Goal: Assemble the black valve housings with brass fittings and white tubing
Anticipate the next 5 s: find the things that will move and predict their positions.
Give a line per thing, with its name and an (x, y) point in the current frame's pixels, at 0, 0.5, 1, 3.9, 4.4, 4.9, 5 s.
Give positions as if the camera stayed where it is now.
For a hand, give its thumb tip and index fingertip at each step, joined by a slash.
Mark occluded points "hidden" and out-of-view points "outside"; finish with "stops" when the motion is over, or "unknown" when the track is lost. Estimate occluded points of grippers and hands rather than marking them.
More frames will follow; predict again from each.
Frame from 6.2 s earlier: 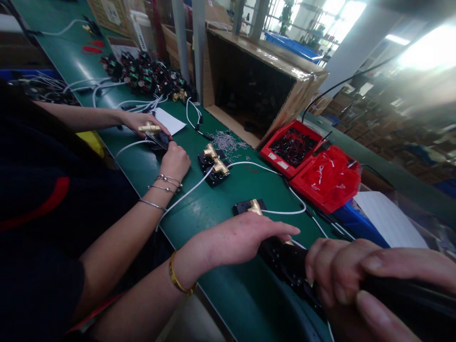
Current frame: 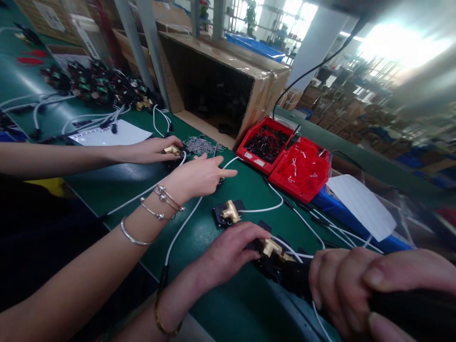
black electric screwdriver: hidden (328, 273) (299, 254) hidden (324, 219) (320, 224) (319, 225)
black valve housing with brass fitting: (228, 214) (228, 214) (228, 214) (282, 254) (292, 280) (284, 257) (284, 259)
black valve housing with brass fitting: (269, 249) (268, 248) (268, 248) outside stops
left hand: (259, 256)/(271, 241) (258, 251)/(271, 242) (260, 249)/(272, 244) (292, 293)/(284, 245) (323, 312)/(355, 301) (288, 287)/(295, 252) (286, 292)/(295, 256)

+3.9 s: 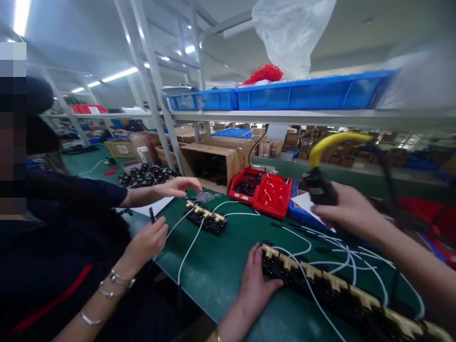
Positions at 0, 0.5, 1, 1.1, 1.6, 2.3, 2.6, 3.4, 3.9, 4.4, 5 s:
black electric screwdriver: (328, 201) (266, 215) (277, 224) (279, 225) (282, 230) stops
black valve housing with brass fitting: (270, 260) (271, 271) (265, 257) (264, 257) (258, 262) (258, 251) (259, 252) (265, 256) (264, 250) (262, 248) (263, 246)
black valve housing with brass fitting: (289, 269) (289, 269) (289, 269) (289, 269) (289, 269) (279, 261) (276, 258) (285, 261) (282, 258) stops
left hand: (276, 284)/(264, 248) (289, 283)/(303, 265) (267, 274)/(267, 246) (265, 276)/(266, 247) (262, 274)/(263, 246) (257, 264)/(263, 240) (255, 265)/(263, 239) (262, 255)/(268, 241) (259, 251)/(265, 238) (257, 248)/(261, 231) (279, 284)/(286, 282)
right hand: (311, 208)/(312, 206) (262, 222)/(264, 216) unknown

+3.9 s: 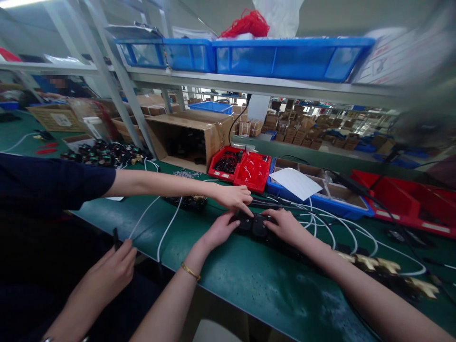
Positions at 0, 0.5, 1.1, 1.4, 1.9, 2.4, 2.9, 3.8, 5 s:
black valve housing with brass fitting: (279, 239) (279, 239) (279, 239) (279, 239) (282, 239) (282, 236) (279, 235) (272, 226) (269, 232)
black valve housing with brass fitting: (297, 245) (297, 245) (297, 245) (297, 245) (297, 245) (297, 245) (297, 238) (290, 231) (288, 239)
black valve housing with brass fitting: (319, 254) (319, 254) (319, 254) (319, 254) (322, 251) (321, 248) (317, 245) (312, 241) (311, 246)
left hand: (239, 223)/(245, 211) (237, 221)/(241, 205) (257, 247)/(263, 245) (273, 245)/(282, 236) (284, 239)/(291, 231) (285, 232)/(289, 228) (289, 229)/(291, 225) (292, 217)/(288, 213) (285, 224)/(281, 220)
right hand: (265, 223)/(262, 216) (274, 216)/(271, 208) (311, 233)/(305, 233) (316, 224)/(312, 224) (319, 252)/(317, 241) (315, 242)/(316, 237) (307, 233)/(304, 229) (298, 222)/(300, 221) (295, 229)/(298, 228)

